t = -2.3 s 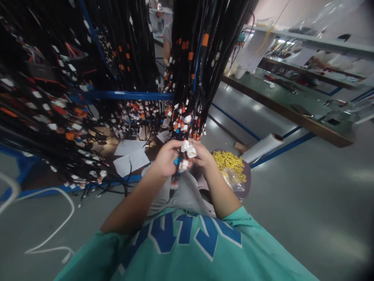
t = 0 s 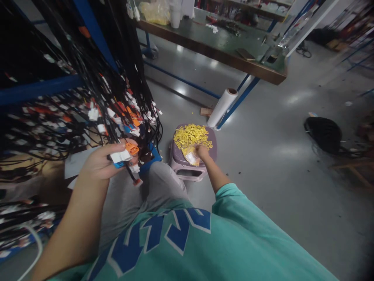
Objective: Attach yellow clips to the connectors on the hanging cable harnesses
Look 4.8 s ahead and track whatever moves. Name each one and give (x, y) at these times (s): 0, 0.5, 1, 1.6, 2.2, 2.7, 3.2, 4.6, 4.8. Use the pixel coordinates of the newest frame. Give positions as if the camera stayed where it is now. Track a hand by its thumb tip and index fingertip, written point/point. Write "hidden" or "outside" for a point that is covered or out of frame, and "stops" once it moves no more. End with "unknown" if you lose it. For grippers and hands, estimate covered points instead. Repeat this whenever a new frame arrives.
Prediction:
black cable harness with white, orange and blue connectors: (124, 152) (123, 154) (124, 163) (119, 166) (123, 165) (123, 166) (125, 168) (123, 184) (107, 185)
small yellow clip: hidden (191, 147) (151, 158) (138, 158) (137, 156) hidden hidden hidden hidden
left hand: (126, 149)/(134, 145) (126, 148)/(132, 146) (128, 154)/(136, 157) (123, 162)/(133, 152) (129, 164)/(131, 147) (130, 165)/(131, 150) (133, 170)/(137, 152) (135, 189)/(149, 174) (128, 190)/(137, 179)
right hand: (193, 149)/(194, 149) (190, 145)/(191, 143) (151, 158)/(153, 156) (140, 159)/(139, 160) (137, 158)/(140, 159) (134, 163)/(142, 157) (133, 164)/(141, 160) (89, 85)/(92, 84) (26, 88)/(53, 86)

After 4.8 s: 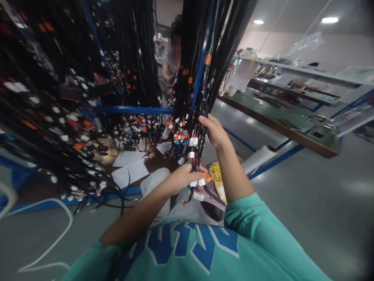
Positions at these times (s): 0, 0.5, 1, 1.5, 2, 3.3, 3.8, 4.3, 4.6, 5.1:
black cable harness with white, orange and blue connectors: (195, 168) (173, 154) (173, 131) (162, 121) (124, 104) hidden hidden outside outside outside
left hand: (206, 176)/(208, 173) (171, 166)/(168, 174) (182, 143)/(160, 121) (160, 135)/(161, 128) (105, 122)/(113, 112) outside (36, 132)/(40, 121) (8, 86)/(12, 90) (8, 84)/(23, 75) outside/(24, 75)
right hand: (199, 116)/(195, 115) (198, 102)/(181, 112) (174, 103)/(176, 112) (170, 104)/(171, 107) (139, 84)/(135, 77) unknown

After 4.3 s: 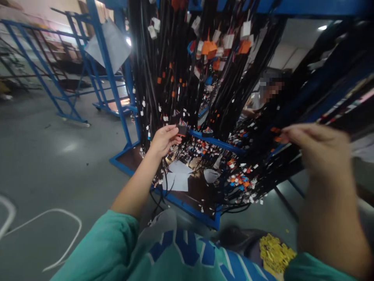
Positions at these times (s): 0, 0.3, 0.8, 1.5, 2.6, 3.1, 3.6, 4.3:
black cable harness with white, orange and blue connectors: (202, 66) (201, 101) (200, 111) (211, 114) hidden hidden hidden hidden
black cable harness with orange and blue connectors: hidden hidden hidden hidden (251, 165) (246, 182) (253, 201) (248, 218)
left hand: (180, 128)/(177, 128) (186, 133)/(189, 127) (195, 137)/(199, 137) (202, 142)/(202, 132) (268, 163)/(266, 154) (268, 180)/(265, 175) (277, 200)/(275, 202) (256, 205)/(269, 217)

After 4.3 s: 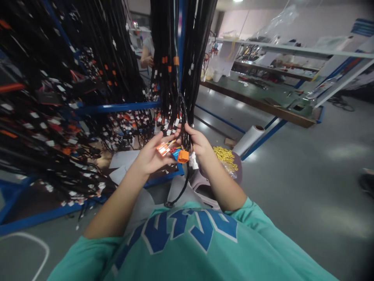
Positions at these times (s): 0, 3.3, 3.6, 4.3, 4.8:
black cable harness with orange and blue connectors: (176, 150) hidden hidden (201, 147) (199, 146)
yellow plastic clip: hidden hidden (240, 165) (222, 147) (213, 144)
right hand: (183, 125)/(178, 125) (236, 169)/(235, 168) (240, 166)/(240, 165) (223, 150)/(221, 143) (213, 145)/(214, 144)

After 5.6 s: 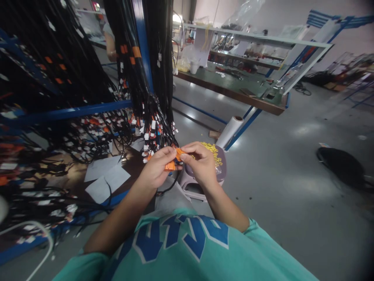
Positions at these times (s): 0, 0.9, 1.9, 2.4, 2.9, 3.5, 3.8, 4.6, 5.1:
black cable harness with orange and blue connectors: (175, 156) (174, 154) (158, 154) (164, 152) (177, 154) (174, 153) (175, 153) (181, 153) (178, 154)
yellow plastic clip: hidden hidden hidden (217, 149) (201, 151) (182, 155) (182, 156) (186, 154) (183, 155)
left hand: (182, 151)/(176, 155) (170, 149)/(173, 143) (160, 150)/(156, 148) (168, 148)/(163, 145) (181, 157)/(178, 145) (181, 155)/(181, 146) (182, 156)/(181, 146) (187, 157)/(184, 146) (184, 155)/(182, 147)
right hand: (180, 154)/(181, 152) (190, 148)/(192, 142) (213, 158)/(214, 154) (214, 146)/(213, 149) (202, 153)/(200, 146) (184, 155)/(183, 154) (185, 155)/(183, 154) (186, 154)/(191, 149) (185, 157)/(184, 149)

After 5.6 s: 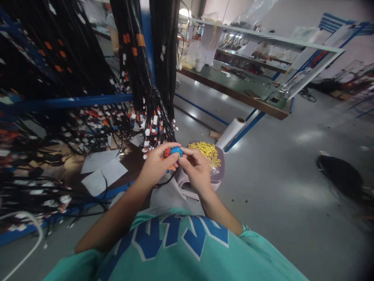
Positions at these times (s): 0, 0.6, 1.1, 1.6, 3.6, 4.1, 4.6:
black cable harness with orange and blue connectors: (174, 152) (174, 152) (176, 152) (176, 153) (163, 147) (169, 145) (172, 146)
yellow plastic clip: (178, 155) (177, 156) (179, 154) (178, 155) (165, 147) (171, 143) (178, 142)
yellow plastic clip: hidden hidden hidden hidden (213, 153) (206, 145) (181, 152)
left hand: (182, 156)/(181, 146) (179, 159)/(180, 145) (179, 158)/(181, 145) (176, 159)/(181, 145) (164, 157)/(162, 138) (173, 154)/(167, 140) (174, 155)/(170, 137)
right hand: (179, 158)/(179, 151) (181, 156)/(180, 152) (183, 154)/(182, 149) (181, 155)/(181, 150) (210, 151)/(210, 153) (205, 145)/(206, 142) (181, 155)/(184, 148)

